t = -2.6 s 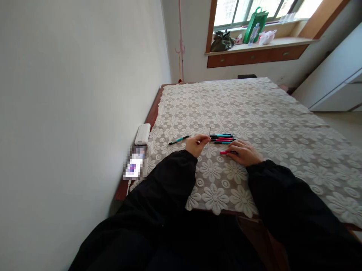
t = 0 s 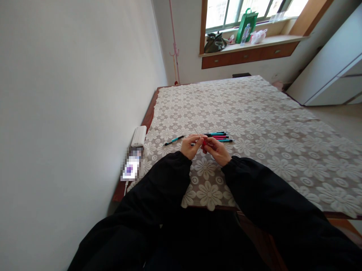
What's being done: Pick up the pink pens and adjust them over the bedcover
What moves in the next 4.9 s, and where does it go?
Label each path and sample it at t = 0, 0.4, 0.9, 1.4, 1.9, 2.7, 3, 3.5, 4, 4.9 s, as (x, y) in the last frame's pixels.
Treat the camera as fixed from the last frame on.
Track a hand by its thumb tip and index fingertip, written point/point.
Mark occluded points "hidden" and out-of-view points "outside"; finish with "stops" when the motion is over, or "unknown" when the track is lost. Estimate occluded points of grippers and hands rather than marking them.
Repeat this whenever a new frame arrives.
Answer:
pink pen barrel: (204, 145) (204, 146) (204, 146) (206, 146) (205, 146) (206, 146) (206, 145) (206, 146) (206, 146) (211, 143)
left hand: (204, 139)/(207, 140) (203, 139)/(209, 139) (204, 140)/(209, 139) (203, 139)/(205, 137) (202, 138)/(204, 140) (206, 140)/(202, 143) (204, 139)/(201, 141) (206, 140)/(199, 144) (205, 140)/(199, 145) (189, 142)/(194, 141)
right hand: (204, 146)/(202, 142) (203, 146)/(203, 144) (204, 146)/(203, 144) (204, 146)/(202, 142) (204, 146)/(202, 144) (204, 146)/(204, 143) (203, 147)/(203, 144) (204, 147)/(203, 145) (204, 147)/(203, 144) (210, 140)/(206, 138)

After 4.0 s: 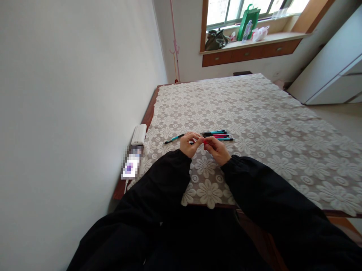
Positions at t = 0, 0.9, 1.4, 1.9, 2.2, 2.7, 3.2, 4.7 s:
pink pen barrel: (206, 145) (212, 142) (213, 139) (213, 140) (214, 140) (213, 141) stops
left hand: (205, 138)/(199, 143) (189, 141)/(195, 139) (189, 144)/(191, 142) (199, 146)/(200, 145) (193, 137)/(195, 136) (194, 137)/(197, 137) (198, 139)/(199, 139) (194, 140)/(196, 140)
right hand: (204, 145)/(204, 142) (211, 138)/(207, 137) (210, 139)/(207, 136) (209, 139)/(207, 138) (210, 140)/(207, 139) stops

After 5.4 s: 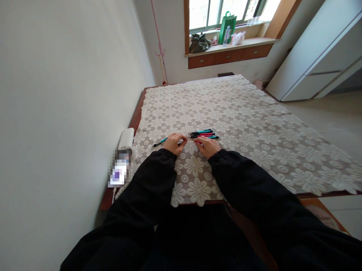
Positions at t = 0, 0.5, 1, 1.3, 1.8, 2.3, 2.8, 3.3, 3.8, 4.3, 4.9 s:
black pen tip section: (179, 144) (179, 144) (179, 144) (179, 144) (179, 144) (179, 144) (179, 143) (182, 142) (183, 141) (184, 142) (187, 144)
left hand: (185, 142)/(186, 142) (190, 143)/(190, 144) (190, 143)/(190, 143) (188, 142)/(191, 141) (189, 144)/(191, 142) (191, 143)/(191, 138) (177, 145)/(182, 141) (180, 144)/(186, 142) (181, 144)/(187, 142) (182, 144)/(188, 143) (187, 145)/(191, 145)

